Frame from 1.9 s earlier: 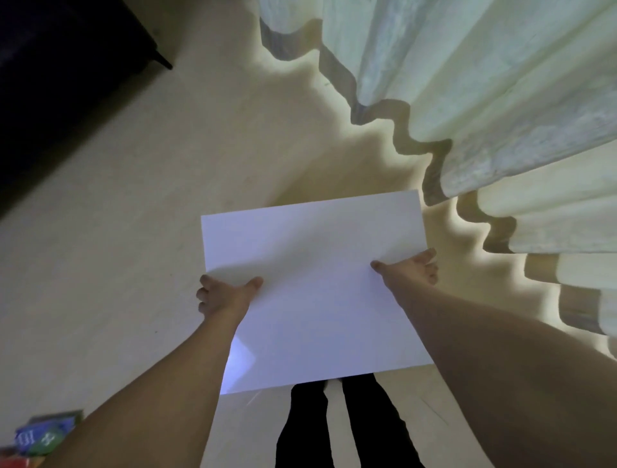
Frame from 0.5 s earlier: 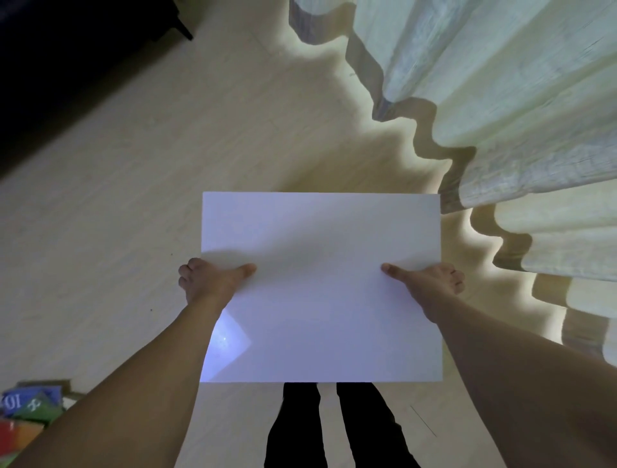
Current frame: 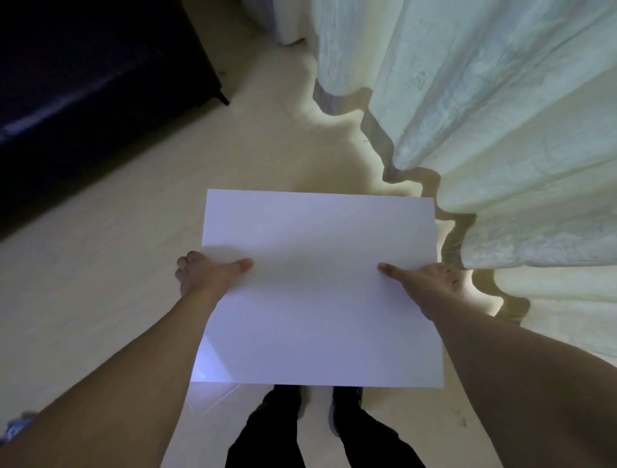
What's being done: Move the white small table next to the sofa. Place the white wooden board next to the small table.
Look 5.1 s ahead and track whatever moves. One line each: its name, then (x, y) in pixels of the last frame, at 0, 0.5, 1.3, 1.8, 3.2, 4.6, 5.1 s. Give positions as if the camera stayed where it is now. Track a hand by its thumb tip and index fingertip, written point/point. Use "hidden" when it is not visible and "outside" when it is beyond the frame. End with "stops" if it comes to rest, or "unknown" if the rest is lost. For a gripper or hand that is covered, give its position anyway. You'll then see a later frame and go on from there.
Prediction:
white open-front small table: (319, 286) (275, 151) (258, 37) (267, 38) outside hidden hidden
left hand: (251, 259)/(198, 259) (211, 123)/(163, 120) (216, 14)/(183, 8) (228, 15)/(198, 10) outside unknown
right hand: (380, 263)/(439, 273) (336, 143)/(392, 163) (311, 47)/(360, 75) (316, 45)/(357, 73) (338, 32)/outside unknown

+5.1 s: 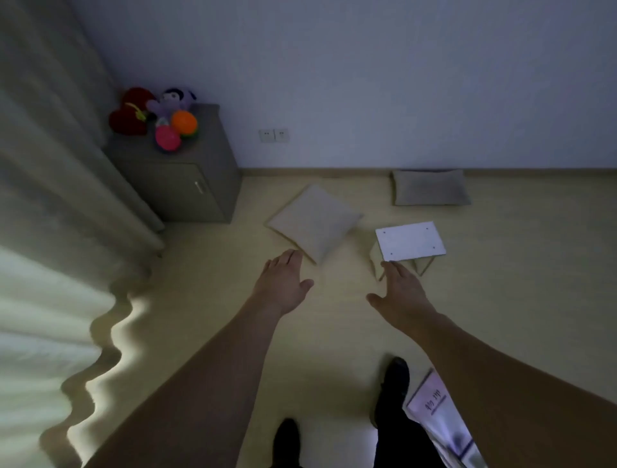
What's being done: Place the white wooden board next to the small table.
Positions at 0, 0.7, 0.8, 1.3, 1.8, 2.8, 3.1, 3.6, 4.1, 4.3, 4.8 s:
white wooden board stool: (410, 242) (410, 242) (410, 242) (410, 242) (411, 240) (424, 216) (440, 182) (425, 202) (346, 316) (318, 376) outside
left hand: (311, 277)/(297, 247) (397, 181)/(377, 169) (407, 176)/(388, 165) (414, 182)/(391, 184) (398, 232)/(374, 235) (410, 214)/(394, 222) (432, 182)/(412, 197) (423, 220)/(407, 251) (355, 358)/(349, 409) (333, 430)/outside outside
right hand: (367, 291)/(384, 258) (455, 174)/(458, 159) (459, 168)/(464, 154) (452, 175)/(460, 173) (424, 231)/(443, 230) (436, 199)/(450, 200) (456, 156)/(457, 169) (439, 166)/(439, 165) (346, 279)/(344, 263) (313, 340)/(306, 312) outside

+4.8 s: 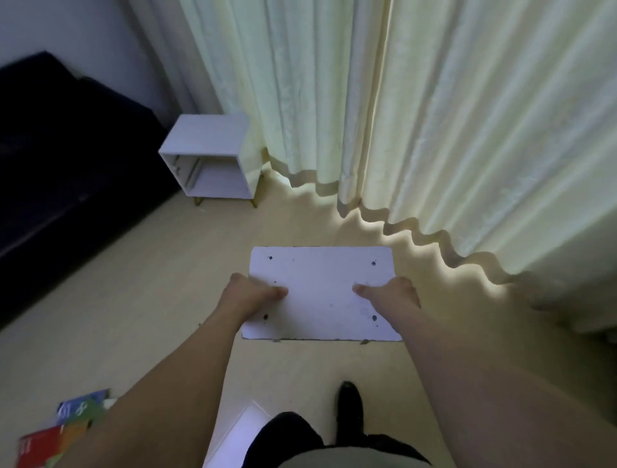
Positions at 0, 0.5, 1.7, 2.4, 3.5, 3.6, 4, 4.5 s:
white wooden board stool: (322, 292) (222, 209) (166, 160) (155, 173) (192, 183) (195, 189) (222, 215) (233, 234)
left hand: (285, 287)/(248, 284) (189, 204)/(163, 212) (141, 157)/(126, 166) (130, 171)/(118, 179) (169, 178)/(157, 186) (174, 184)/(161, 190) (205, 210)/(196, 221) (217, 232)/(205, 238)
right hand: (351, 283)/(381, 291) (241, 194)/(264, 205) (174, 143)/(192, 149) (164, 155)/(187, 158) (202, 169)/(219, 172) (204, 177)/(220, 181) (230, 202)/(242, 203) (240, 221)/(255, 218)

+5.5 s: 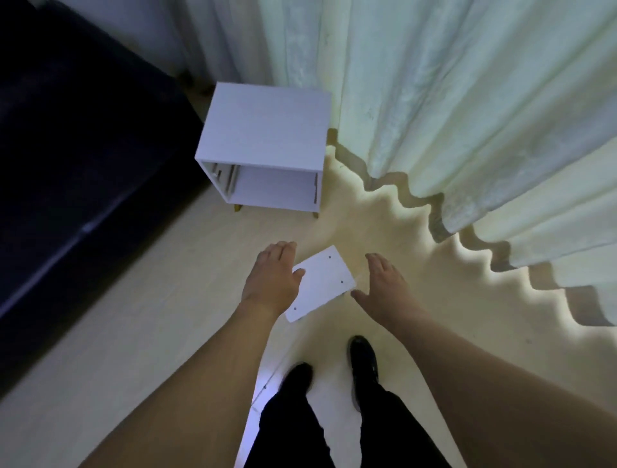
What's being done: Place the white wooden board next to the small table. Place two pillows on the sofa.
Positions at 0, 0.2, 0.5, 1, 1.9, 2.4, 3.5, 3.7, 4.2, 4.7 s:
left hand: (300, 264)/(290, 238) (317, 283)/(314, 248) (356, 303)/(360, 261) (479, 405)/(491, 353) outside outside outside outside outside unknown
right hand: (352, 285)/(369, 248) (357, 313)/(385, 273) (389, 359)/(430, 315) outside/(564, 447) outside unknown

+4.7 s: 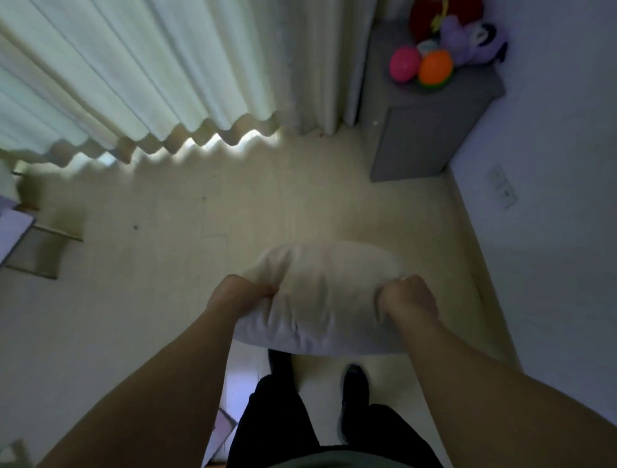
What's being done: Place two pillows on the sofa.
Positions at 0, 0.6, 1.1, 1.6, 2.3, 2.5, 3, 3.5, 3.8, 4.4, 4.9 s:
square beige pillow: (323, 298) (55, 298) outside outside outside outside outside outside outside outside outside
left hand: (278, 282)/(249, 289) outside outside outside outside outside outside outside outside outside outside
right hand: (399, 283)/(403, 288) (96, 237)/(119, 236) outside outside outside outside outside outside outside outside outside

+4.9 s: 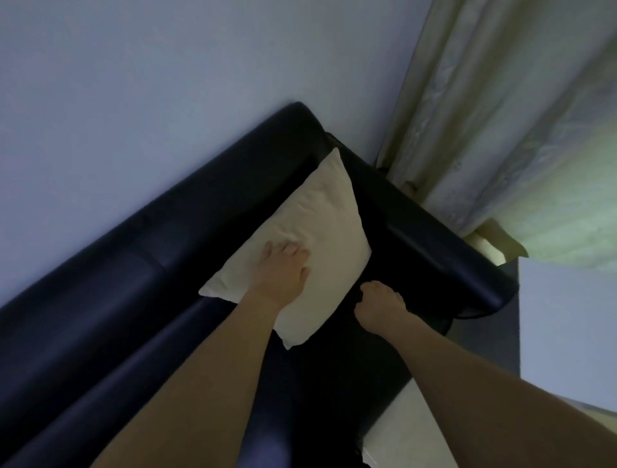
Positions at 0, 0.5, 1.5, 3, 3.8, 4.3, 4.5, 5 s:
square beige pillow: (301, 251) (306, 226) (306, 226) hidden hidden hidden hidden hidden
left hand: (306, 264)/(307, 246) (360, 404)/(356, 346) unknown
right hand: (359, 304)/(363, 287) outside/(439, 404) unknown

